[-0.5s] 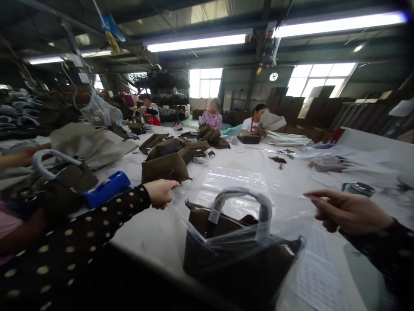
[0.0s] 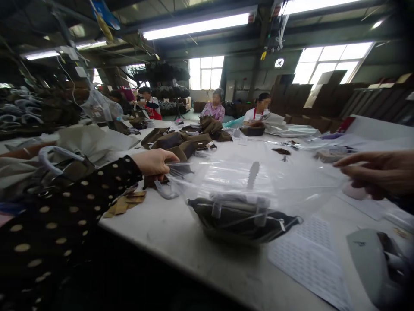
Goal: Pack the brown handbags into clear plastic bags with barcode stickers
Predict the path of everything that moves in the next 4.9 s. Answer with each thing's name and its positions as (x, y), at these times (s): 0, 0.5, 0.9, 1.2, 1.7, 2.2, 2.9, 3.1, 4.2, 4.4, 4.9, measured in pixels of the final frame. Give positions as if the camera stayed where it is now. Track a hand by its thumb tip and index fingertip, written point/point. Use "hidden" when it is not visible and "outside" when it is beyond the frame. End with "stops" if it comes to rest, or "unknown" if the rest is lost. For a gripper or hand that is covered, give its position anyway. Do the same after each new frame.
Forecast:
brown handbag with wrapped handles: (241, 221) (237, 225) (227, 222) (235, 221) (234, 220) (234, 218) (231, 200) (229, 212) (238, 205) stops
clear plastic bag: (245, 199) (239, 204) (231, 200) (232, 200) (237, 197) (239, 198) (234, 213) (232, 232) (242, 220) stops
left hand: (170, 171)/(179, 159) (176, 166)/(178, 170) (189, 157)/(184, 161) (189, 160)/(185, 160) (174, 154)/(174, 152) (186, 169)/(190, 164) (193, 204)/(190, 212) (192, 225)/(189, 236) (314, 245)/(307, 236) (316, 243)/(309, 242) (312, 237)/(308, 237)

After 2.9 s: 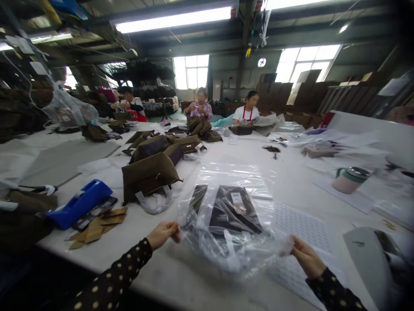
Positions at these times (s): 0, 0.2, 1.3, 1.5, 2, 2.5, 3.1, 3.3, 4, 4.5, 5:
brown handbag with wrapped handles: (225, 214) (224, 229) (223, 218) stops
clear plastic bag: (230, 229) (228, 253) (222, 241) stops
left hand: (181, 224)/(178, 234) (181, 250)/(179, 262) (316, 252)/(307, 241) (318, 251)/(310, 248) (313, 244)/(308, 243) (308, 247)/(303, 244) stops
right hand: (288, 243)/(289, 248) (291, 274)/(292, 282) (359, 291)/(362, 287) (354, 293)/(361, 285) outside/(359, 299) (367, 306)/(356, 299) (363, 305)/(350, 298) (363, 304)/(352, 304) (367, 308)/(358, 310) (366, 310)/(354, 307) outside/(354, 310)

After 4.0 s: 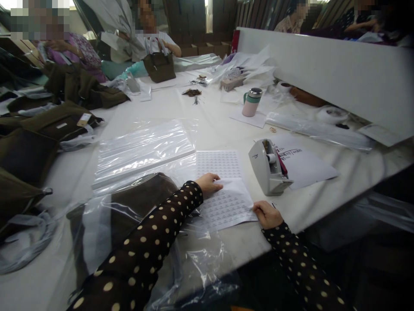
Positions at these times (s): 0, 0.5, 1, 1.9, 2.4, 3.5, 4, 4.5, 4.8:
small white barcode sticker: hidden hidden hidden hidden (249, 211) (192, 210) (16, 245) (67, 228) (56, 235)
left hand: (222, 187)/(221, 184) (222, 187)/(221, 184) (222, 188)/(221, 184) (222, 188)/(221, 185) (222, 188)/(221, 185) (165, 249)/(173, 241) (84, 271)/(79, 254) (55, 258)/(63, 241) (78, 244)/(72, 228)
right hand: (257, 207)/(253, 212) (257, 209)/(252, 210) (256, 209)/(252, 212) (253, 210)/(249, 207) (255, 211)/(249, 213) (199, 211)/(204, 200) (42, 230)/(58, 207) (82, 214)/(85, 205) (82, 211)/(76, 207)

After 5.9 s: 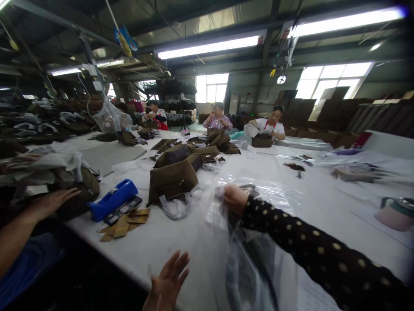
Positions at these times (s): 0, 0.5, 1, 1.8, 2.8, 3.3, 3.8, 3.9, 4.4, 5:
brown handbag with wrapped handles: (256, 246) (261, 251) (251, 258) (246, 267) (246, 233) (246, 233) (252, 241) (252, 242) (248, 235) (248, 235)
clear plastic bag: (251, 242) (267, 240) (271, 245) (255, 247) (251, 270) (249, 273) (258, 277) (258, 278) (258, 271) (258, 271)
left hand: (151, 274)/(177, 254) (214, 257)/(211, 212) (212, 190)/(210, 188) (186, 178)/(190, 181) (198, 286)/(201, 293) (200, 269)/(201, 276) (235, 261)/(235, 258) (241, 273)/(244, 261) (254, 277)/(252, 255) (248, 269)/(245, 248)
right hand: (217, 198)/(223, 206) (353, 236)/(342, 248) (404, 251)/(401, 244) (395, 227)/(376, 220) outside/(295, 293) outside outside outside outside outside

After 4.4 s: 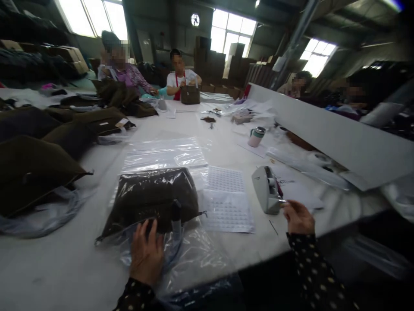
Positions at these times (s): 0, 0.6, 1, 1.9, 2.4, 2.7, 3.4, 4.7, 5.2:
piece of clear tape: hidden hidden (279, 193) (209, 208) (122, 236) (128, 235) (143, 242) hidden hidden
left hand: (160, 237)/(156, 220) (153, 235)/(149, 218) (150, 236)/(146, 219) (147, 243)/(141, 226) (145, 247)/(129, 233) (147, 245)/(133, 233) (140, 246)/(141, 239) outside/(187, 284) outside
right hand: (281, 207)/(281, 204) (282, 206)/(284, 215) (284, 194)/(288, 191) (212, 217)/(213, 202) (125, 245)/(129, 232) (114, 239)/(133, 220) (140, 241)/(156, 223) (212, 231)/(205, 242) (198, 239)/(197, 229)

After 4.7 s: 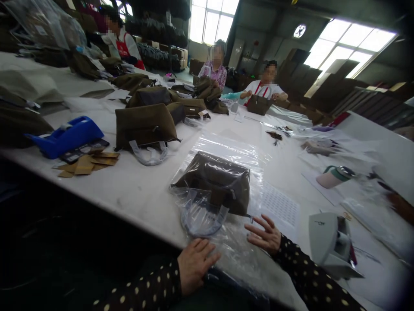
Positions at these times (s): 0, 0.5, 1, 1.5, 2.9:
brown handbag with wrapped handles: (215, 183) (215, 183) (215, 183) (215, 183) (209, 200)
clear plastic bag: (217, 212) (213, 210) (213, 203) (206, 207) (208, 207)
left hand: (208, 276)/(220, 259) (172, 246)/(178, 245) (191, 232)/(198, 216) (195, 225)/(193, 204) (187, 222)/(186, 205)
right hand: (255, 236)/(246, 240) (245, 233)/(249, 223) (224, 224)/(229, 217) (203, 209)/(211, 211) (213, 188)/(211, 178)

